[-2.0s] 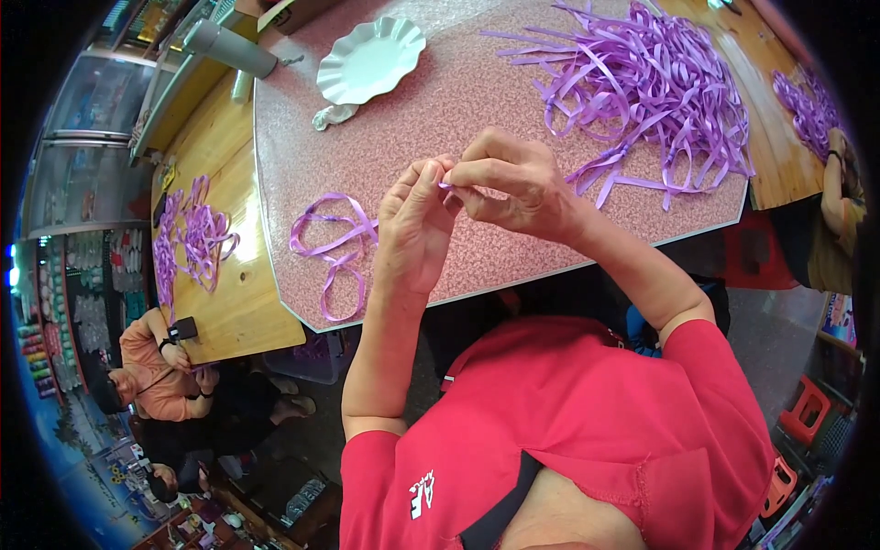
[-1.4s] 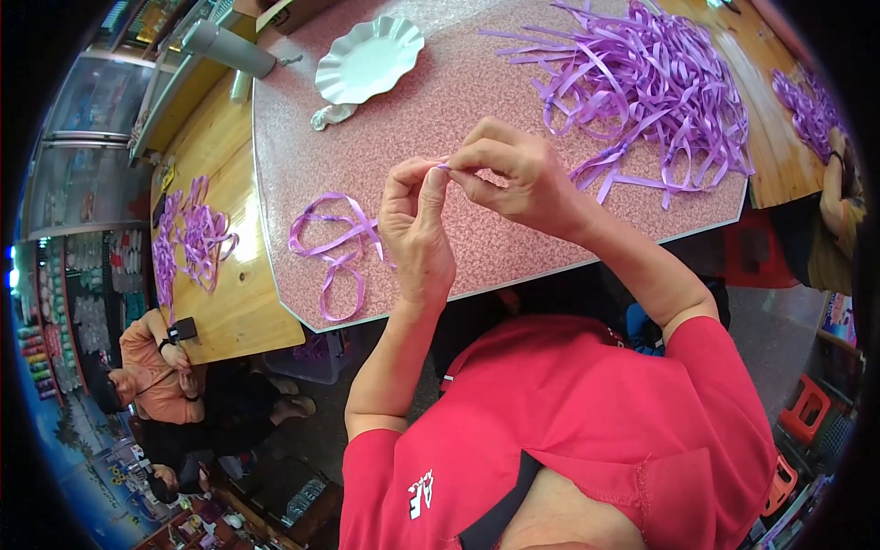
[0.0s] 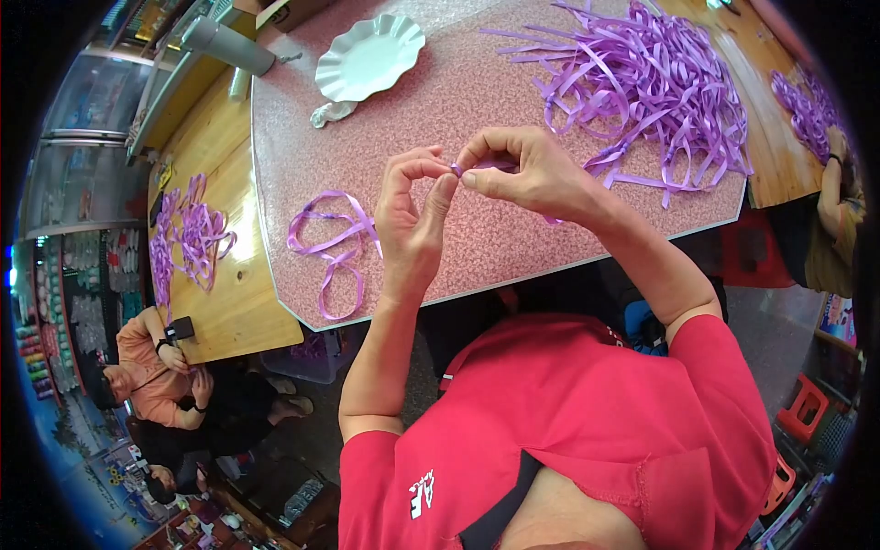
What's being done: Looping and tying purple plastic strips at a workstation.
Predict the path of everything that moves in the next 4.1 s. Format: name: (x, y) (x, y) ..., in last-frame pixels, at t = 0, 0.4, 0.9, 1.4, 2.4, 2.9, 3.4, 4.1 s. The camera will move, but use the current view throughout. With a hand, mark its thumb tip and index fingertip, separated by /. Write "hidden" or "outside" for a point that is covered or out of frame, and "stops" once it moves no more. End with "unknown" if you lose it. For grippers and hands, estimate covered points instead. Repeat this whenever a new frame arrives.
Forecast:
purple plastic strip: (459, 169) (495, 167) (517, 168) (529, 174) (514, 200) (528, 180) (567, 201) (469, 176)
left hand: (457, 181)/(445, 172) (459, 180)/(451, 175) (476, 187)/(463, 181) (474, 190)/(460, 171) (384, 256)/(375, 247) (445, 215)/(443, 192) (541, 210)/(555, 174) (289, 238)/(297, 241)
right hand: (464, 178)/(459, 174) (476, 174)/(473, 169) (483, 178)/(482, 178) (491, 184)/(485, 185) (615, 155)/(612, 147) (620, 149)/(617, 140) (565, 211)/(560, 197) (616, 161)/(616, 153)

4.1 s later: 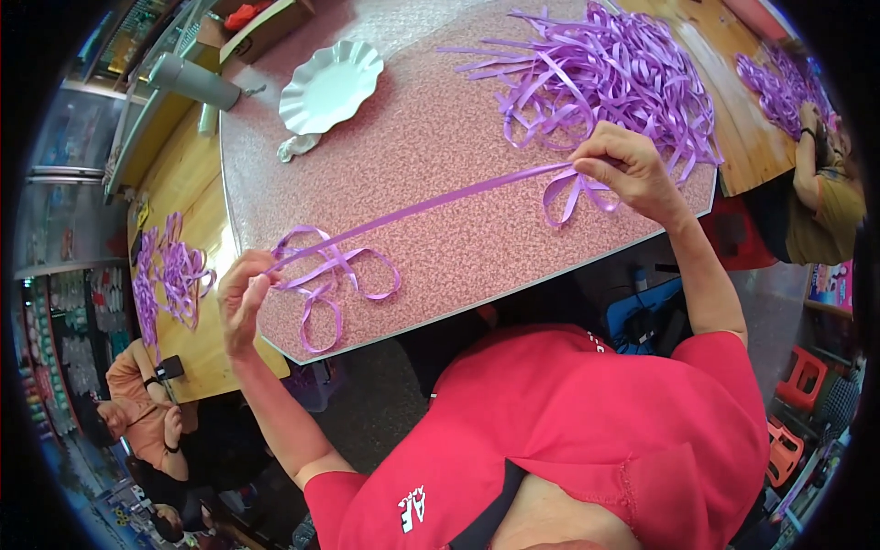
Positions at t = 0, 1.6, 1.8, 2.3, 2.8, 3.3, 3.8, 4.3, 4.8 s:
purple plastic strip: (433, 202) (494, 175) (511, 157) (502, 163) (438, 195) (460, 211) (445, 191) (467, 233) (459, 234)
left hand: (265, 277)/(273, 279) (525, 173)/(558, 144) (415, 157)/(449, 124) (305, 194)/(332, 169) (443, 193)/(456, 157) (429, 193)/(446, 163) (457, 204)/(456, 189) (428, 196)/(442, 186) (439, 204)/(440, 189)
right hand: (579, 170)/(579, 162) (557, 209)/(547, 175) (661, 167)/(644, 150) (755, 153)/(741, 140) (463, 194)/(454, 193) (477, 187)/(470, 176) (452, 198)/(442, 185) (458, 187)/(448, 177) (471, 186)/(449, 171)

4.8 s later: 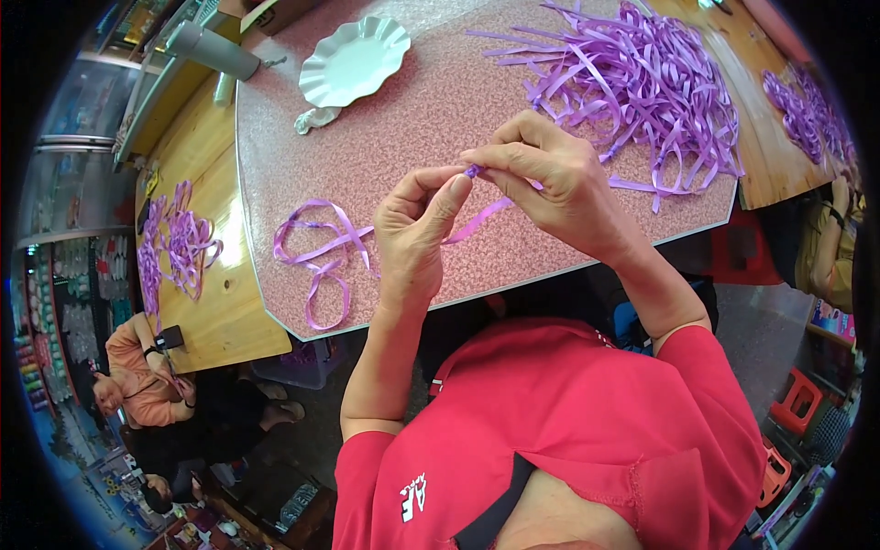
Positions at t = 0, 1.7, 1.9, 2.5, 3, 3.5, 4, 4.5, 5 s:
purple plastic strip: (480, 219) (481, 218) (486, 221) (474, 183) (479, 184) (482, 175) (477, 177) (485, 180) (440, 211)
left hand: (461, 186)/(463, 171) (464, 179)/(465, 176) (465, 176)/(473, 177) (455, 173)/(474, 194) (474, 171)/(471, 184) (476, 169)/(478, 179) (459, 170)/(482, 188) (469, 182)/(482, 182) (344, 222)/(340, 211)
right hand: (496, 170)/(475, 153) (487, 182)/(478, 168) (489, 179)/(486, 163) (487, 184)/(473, 171) (493, 182)/(482, 171) (490, 177)/(480, 170) (489, 177)/(477, 167) (500, 182)/(487, 168) (582, 155)/(576, 143)

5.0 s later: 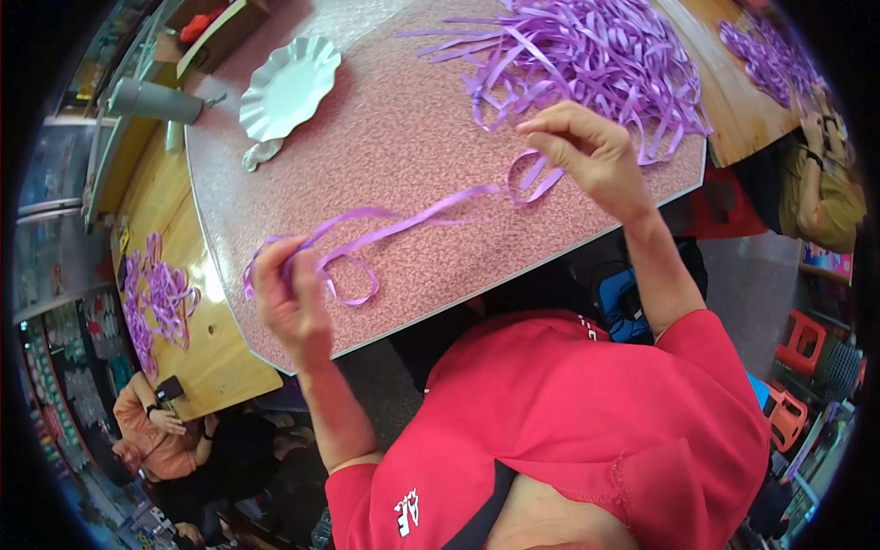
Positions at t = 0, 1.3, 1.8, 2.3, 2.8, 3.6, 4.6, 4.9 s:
purple plastic strip: (399, 224) (318, 237) stops
purple plastic strip: hidden (518, 161) (534, 179) (474, 163) (432, 163) (430, 125) (410, 160) (386, 166)
left hand: (301, 255)/(295, 245) (474, 227)/(479, 177) (544, 223)/(544, 173) (450, 194)/(458, 149) (413, 168)/(408, 165) (330, 111)/(311, 82) (375, 167)/(383, 180) (367, 157)/(392, 177)
right hand: (535, 143)/(526, 132) (487, 223)/(481, 217) (540, 112)/(499, 68) (476, 168)/(458, 80) (426, 175)/(392, 127) (392, 131)/(397, 133) (396, 173)/(393, 167) (398, 169)/(391, 157)

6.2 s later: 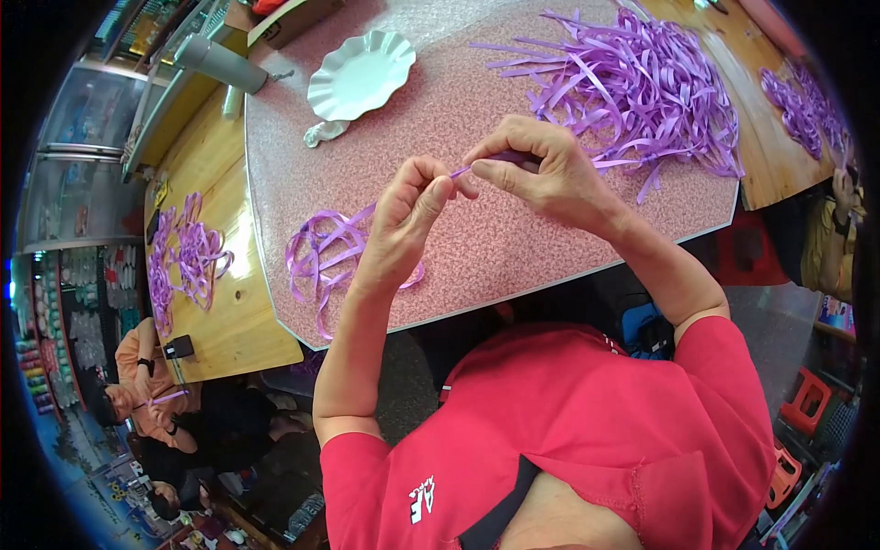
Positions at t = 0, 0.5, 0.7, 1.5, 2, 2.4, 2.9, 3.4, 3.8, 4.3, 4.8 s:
purple plastic strip: (470, 168) (416, 188) (404, 186) (448, 170) (435, 178) (451, 173) (431, 169) (467, 188) (462, 170) (526, 231) (465, 167)
left hand: (446, 180)/(451, 183) (379, 229)/(378, 219) (394, 204)/(382, 196) (429, 192)/(434, 183) (403, 176)/(411, 173) (405, 184)/(422, 182) (396, 175)/(413, 172) (433, 191)/(449, 198) (454, 187)/(450, 184) (472, 195)/(467, 188) (459, 185)/(459, 185)
right hand: (481, 170)/(475, 163) (449, 187)/(442, 179) (431, 201)/(427, 203) (464, 170)/(452, 168) (456, 187)/(453, 181) (477, 163)/(470, 162) (469, 163)/(456, 154) (475, 159)/(487, 188) (478, 161)/(472, 169) (474, 165)/(482, 191) (473, 165)/(464, 168)

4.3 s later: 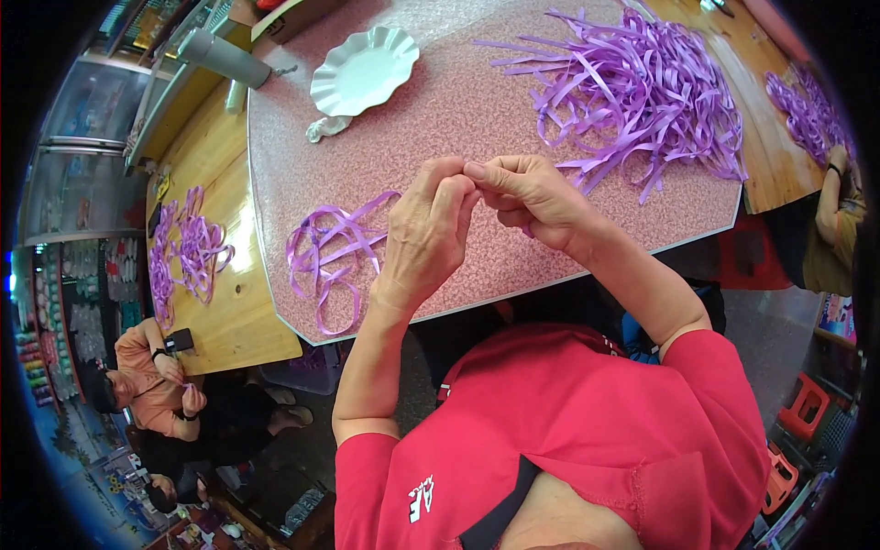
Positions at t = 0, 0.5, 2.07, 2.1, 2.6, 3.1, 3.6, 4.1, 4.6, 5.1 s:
purple plastic strip: (527, 230) (467, 165) (472, 167) (471, 167) (477, 167) (479, 173) (483, 178) (490, 180) (512, 181) (531, 192)
left hand: (473, 192)/(468, 185) (460, 183)/(460, 183) (470, 177)/(458, 167) (469, 175)/(454, 164) (470, 179)/(465, 172) (475, 182)/(460, 175) (477, 186)/(468, 184) (484, 190)/(478, 184) (482, 192)/(482, 183) (483, 197)/(485, 194)
right hand: (475, 163)/(483, 189) (474, 163)/(465, 166) (485, 169)/(479, 173) (487, 167)/(479, 173) (487, 172)/(481, 174) (489, 183)/(484, 168) (493, 185)/(489, 178) (502, 182)/(494, 176) (504, 190)/(492, 180) (502, 199)/(494, 185)

